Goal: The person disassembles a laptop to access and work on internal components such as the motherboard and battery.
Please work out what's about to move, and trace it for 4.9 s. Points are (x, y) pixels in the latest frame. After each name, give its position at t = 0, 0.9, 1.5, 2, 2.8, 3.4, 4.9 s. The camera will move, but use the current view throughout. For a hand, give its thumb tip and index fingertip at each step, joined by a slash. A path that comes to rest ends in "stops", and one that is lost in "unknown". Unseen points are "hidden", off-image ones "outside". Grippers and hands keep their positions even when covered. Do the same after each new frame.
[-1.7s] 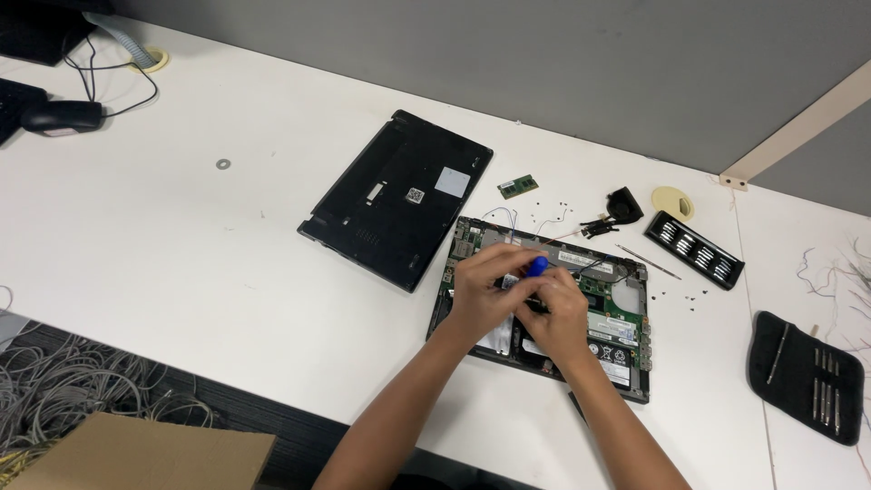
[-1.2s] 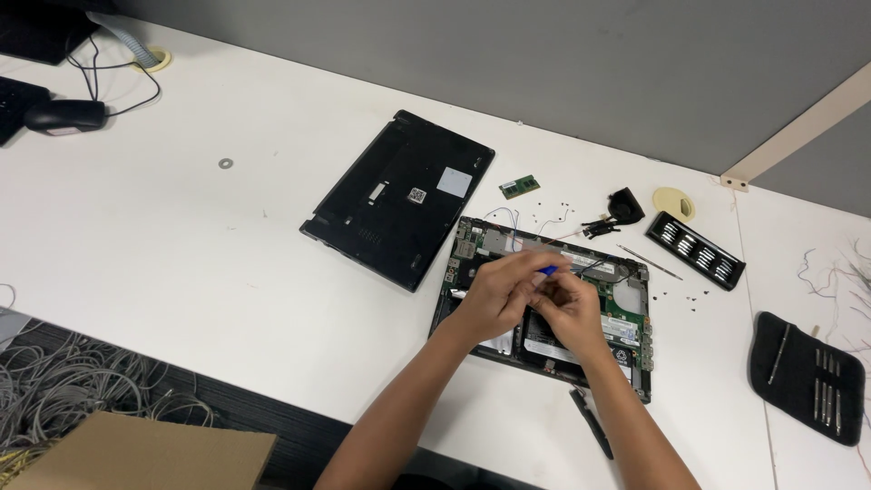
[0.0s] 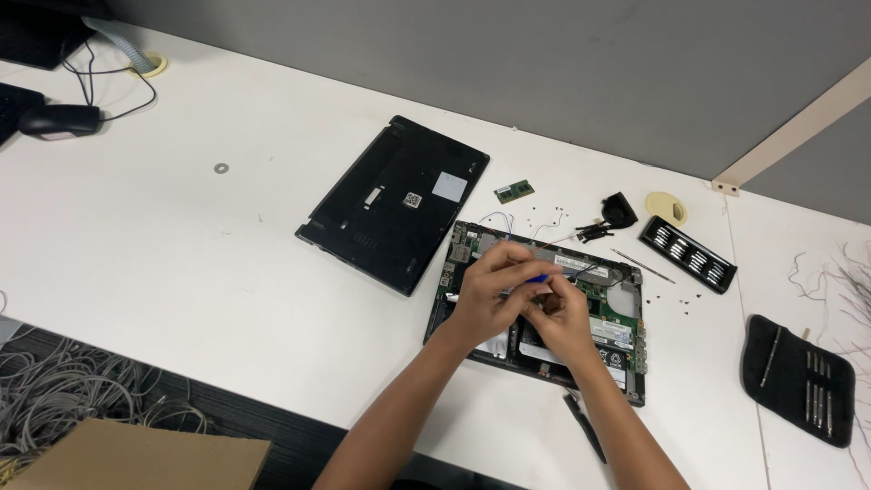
blue-handled screwdriver: (539, 280) (543, 285) (545, 291) (530, 284) (546, 292) (537, 301) (545, 282)
left hand: (541, 283)/(555, 265) (527, 290)/(562, 267) (546, 294)/(561, 279) (531, 279)/(545, 267) (546, 294)/(561, 275) (550, 299)/(564, 279) (520, 291)/(560, 258)
right hand: (519, 304)/(527, 290) (531, 306)/(526, 293) (525, 314)/(524, 303) (528, 312)/(525, 291) (528, 312)/(525, 301) (530, 316)/(529, 311) (523, 308)/(524, 289)

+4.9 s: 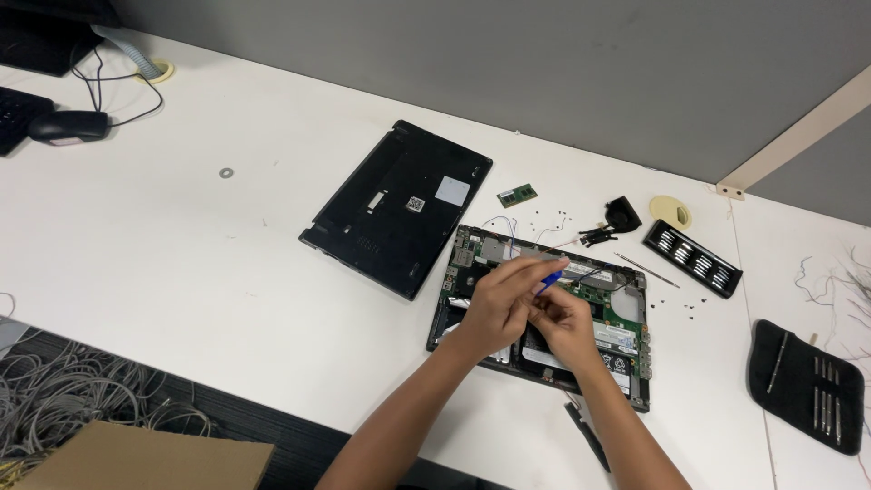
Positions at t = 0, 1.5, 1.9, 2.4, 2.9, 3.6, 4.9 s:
blue-handled screwdriver: (547, 283) (555, 283) (554, 283) (578, 297) (572, 303) (562, 313) (565, 319)
left hand: (522, 292)/(561, 260) (502, 262)/(534, 248) (509, 262)/(538, 252) (512, 264)/(537, 257) (513, 263)/(540, 257) (512, 265)/(538, 257) (505, 269)/(537, 256)
right hand: (524, 310)/(526, 290) (536, 298)/(536, 282) (536, 299)/(537, 284) (553, 308)/(554, 297) (549, 311)/(551, 299) (539, 316)/(539, 304) (538, 322)/(540, 313)

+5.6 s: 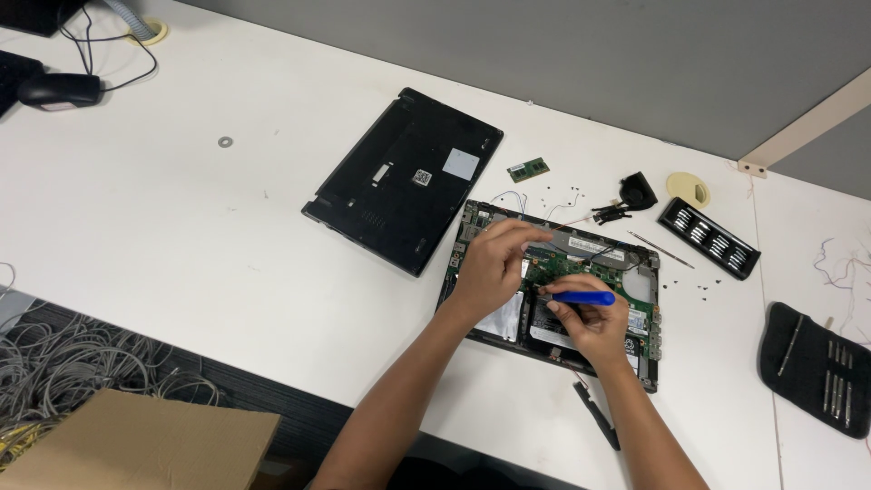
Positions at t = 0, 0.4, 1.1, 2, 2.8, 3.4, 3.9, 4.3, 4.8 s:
blue-handled screwdriver: (574, 297) (574, 293) (573, 284) (557, 268) (568, 266) (576, 269) (576, 262) (563, 258) (572, 262)
left hand: (514, 247)/(548, 237) (515, 247)/(547, 236) (514, 247)/(547, 237) (583, 274)/(589, 246) (563, 268)/(601, 249) (565, 271)/(599, 260) (561, 263)/(596, 250) (572, 264)/(597, 240) (565, 267)/(599, 257)

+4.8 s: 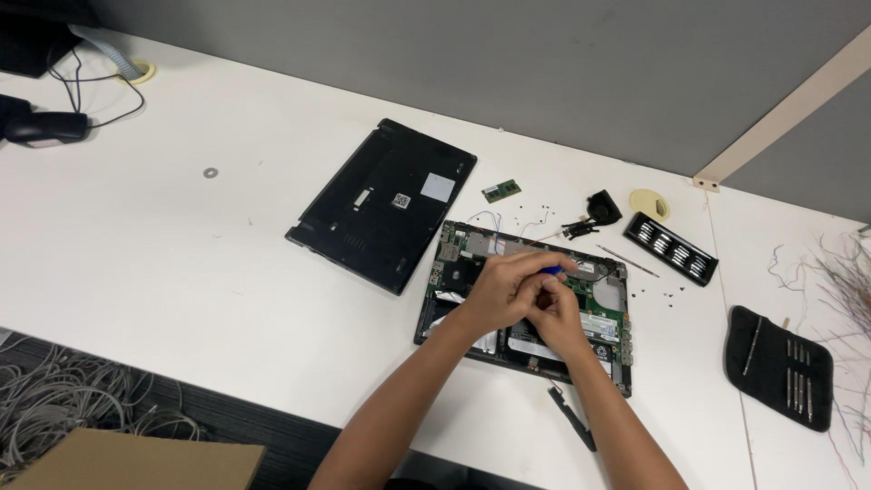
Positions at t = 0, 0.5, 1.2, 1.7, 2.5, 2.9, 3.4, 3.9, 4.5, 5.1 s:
left hand: (540, 275)/(570, 264) (543, 269)/(556, 234) (551, 272)/(562, 247) (540, 268)/(567, 244) (554, 277)/(568, 257) stops

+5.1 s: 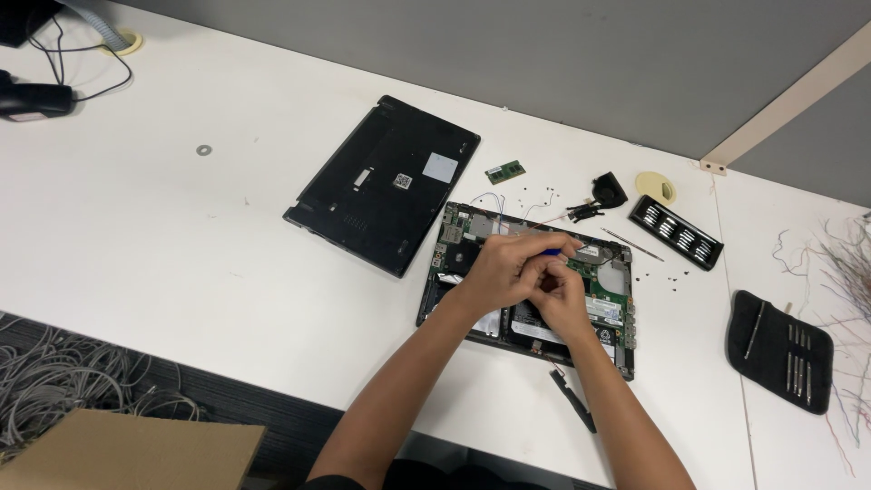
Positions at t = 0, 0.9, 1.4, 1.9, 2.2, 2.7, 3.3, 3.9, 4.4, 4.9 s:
blue-handled screwdriver: (550, 253) (551, 252) (554, 253) (553, 249) (560, 254) (548, 251) (553, 255) (576, 258) (633, 243) (574, 167)
left hand: (546, 254)/(571, 241) (550, 252)/(571, 244) (561, 254)/(577, 247) (556, 251)/(575, 237) (552, 254)/(581, 240) (554, 254)/(570, 239) (553, 251)/(575, 241) (523, 218)/(534, 204) (499, 215)/(504, 202) (500, 212)/(502, 199)
right hand: (522, 287)/(528, 278) (529, 283)/(530, 271) (529, 284)/(534, 277) (529, 283)/(528, 279) (527, 283)/(533, 276) (525, 284)/(523, 275) (522, 286)/(531, 275) (548, 266)/(552, 258) (607, 221)/(612, 210) (547, 176)/(552, 174)

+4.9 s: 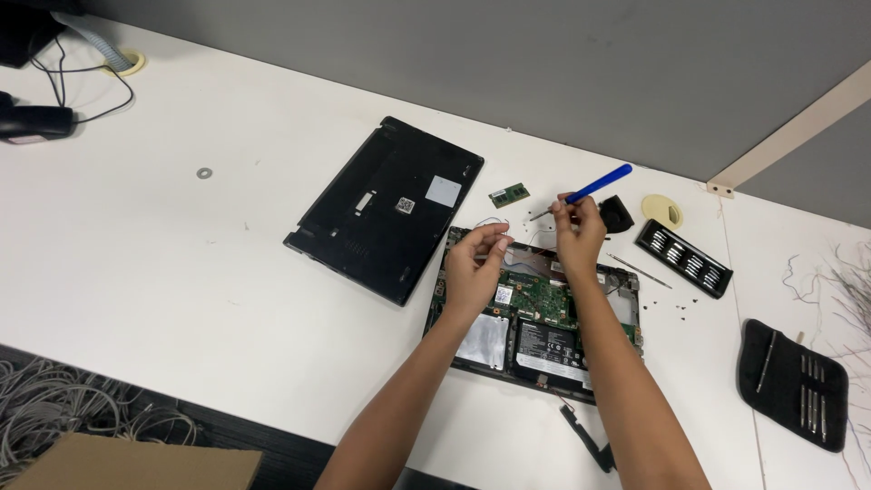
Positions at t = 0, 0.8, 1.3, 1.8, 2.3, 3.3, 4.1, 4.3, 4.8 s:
blue-handled screwdriver: (582, 192) (576, 194) (575, 194) (580, 194) (602, 189) (564, 298) stops
right hand: (554, 200)/(559, 198) (552, 203)/(556, 205) (552, 204)/(557, 205) (554, 203)/(558, 206) (574, 196)/(576, 196) (536, 321)/(553, 298) (531, 327)/(544, 307) stops

